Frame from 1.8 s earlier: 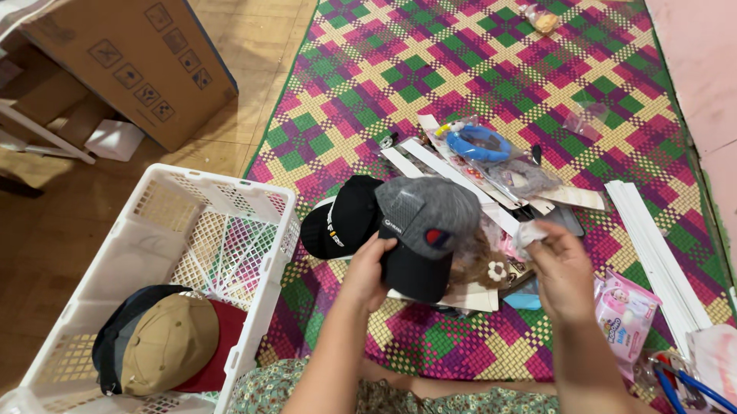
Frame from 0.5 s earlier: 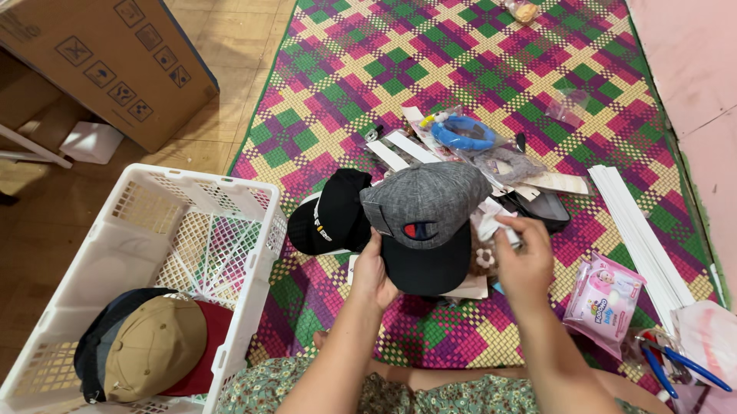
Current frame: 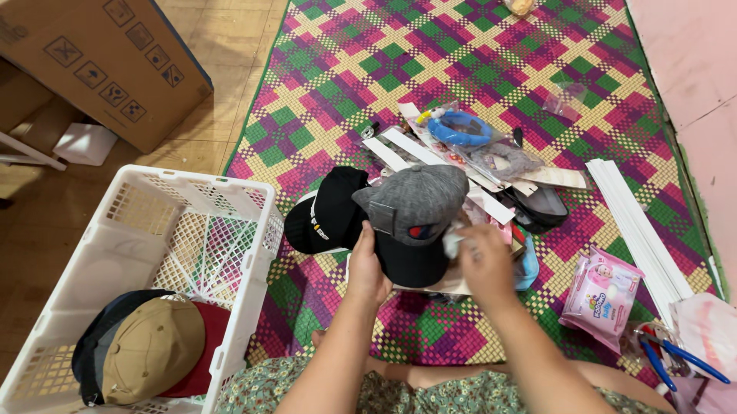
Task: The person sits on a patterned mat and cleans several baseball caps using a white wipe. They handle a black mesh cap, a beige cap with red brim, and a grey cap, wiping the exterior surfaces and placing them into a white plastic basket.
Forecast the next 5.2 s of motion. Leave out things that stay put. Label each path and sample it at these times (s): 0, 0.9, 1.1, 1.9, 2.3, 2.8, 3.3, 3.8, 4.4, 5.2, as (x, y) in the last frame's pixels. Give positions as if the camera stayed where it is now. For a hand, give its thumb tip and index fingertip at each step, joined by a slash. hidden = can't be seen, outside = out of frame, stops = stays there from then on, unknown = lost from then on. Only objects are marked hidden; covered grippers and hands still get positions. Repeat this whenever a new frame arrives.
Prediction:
grey cap with black brim: (412, 219) (464, 225) (465, 230) (469, 231) (466, 219) (416, 222) (438, 231) (428, 233) (389, 230) (179, 328)
crumpled white wipe: (454, 243) (481, 232) (503, 271) (497, 236) (544, 236) (465, 317) (465, 317) (465, 317) (465, 317) hidden
left hand: (366, 225)/(388, 215) (448, 285)/(455, 275) (449, 287)/(457, 276) (452, 287)/(457, 274) (432, 278)/(436, 265) (376, 225)/(388, 215) (377, 226)/(388, 215) (380, 232)/(394, 219) (331, 244)/(340, 222) (108, 391)/(103, 372)
right hand: (464, 246)/(460, 235) (498, 244)/(497, 232) (518, 256)/(506, 253) (518, 241)/(509, 234) (537, 232)/(537, 223) (477, 246)/(478, 241) (483, 225)/(480, 204) (474, 232)/(468, 216) (427, 231)/(414, 210) (166, 299)/(156, 297)

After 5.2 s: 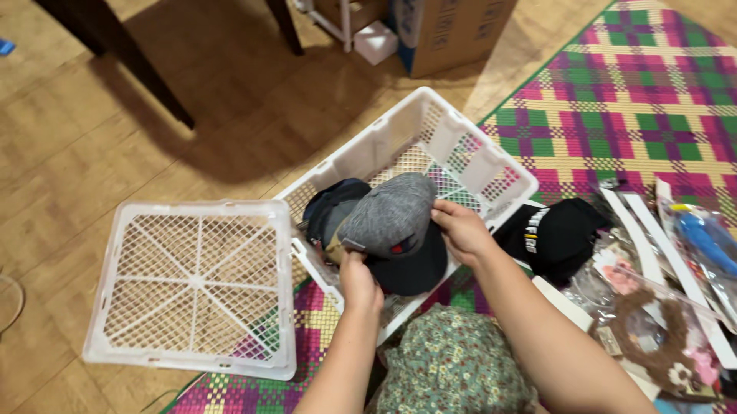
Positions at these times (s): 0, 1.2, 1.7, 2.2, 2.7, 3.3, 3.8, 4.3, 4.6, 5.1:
grey cap with black brim: (395, 232) (369, 245) (363, 233) (363, 229) (363, 234) (367, 243) stops
black cap with white lettering: (555, 238) (555, 238) (555, 238) (555, 238) (555, 238) (555, 238) (555, 238) (546, 242) (562, 247) (623, 328)
left hand: (362, 245)/(361, 229) (352, 222)/(335, 212) (337, 199)/(328, 196) (367, 235)/(352, 195) (367, 222)/(358, 200) (475, 239)/(475, 215) (631, 294)/(608, 260) (571, 282)/(555, 237) (580, 249)/(580, 224) (653, 303)/(673, 298)
right hand: (432, 212)/(423, 205) (384, 277)/(400, 262) (356, 264)/(370, 268) (363, 261)/(381, 238) (375, 250)/(383, 221) (482, 250)/(490, 222) (623, 323)/(647, 300) (622, 354)/(638, 335) (621, 369)/(629, 350) (673, 379)/(716, 359)

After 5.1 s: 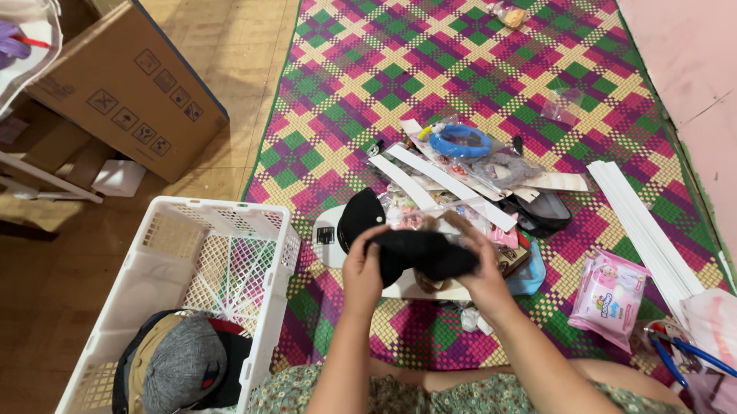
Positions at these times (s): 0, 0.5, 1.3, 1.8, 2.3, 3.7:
crumpled white wipe: (474, 321) (474, 321) (474, 321) (474, 321) (463, 308) (461, 238)
black cap with white lettering: (421, 255) (441, 255) (433, 240) (422, 246) (391, 237) (425, 254)
left hand: (377, 243)/(386, 228) (391, 244)/(396, 239) (363, 242)/(397, 223) (452, 281)/(447, 249) (342, 235)/(370, 210) (384, 253)/(415, 235)
right hand: (452, 273)/(467, 233) (454, 261)/(466, 228) (465, 248)/(484, 215) (441, 270)/(464, 229) (475, 340)/(461, 328) (473, 252)/(467, 231)

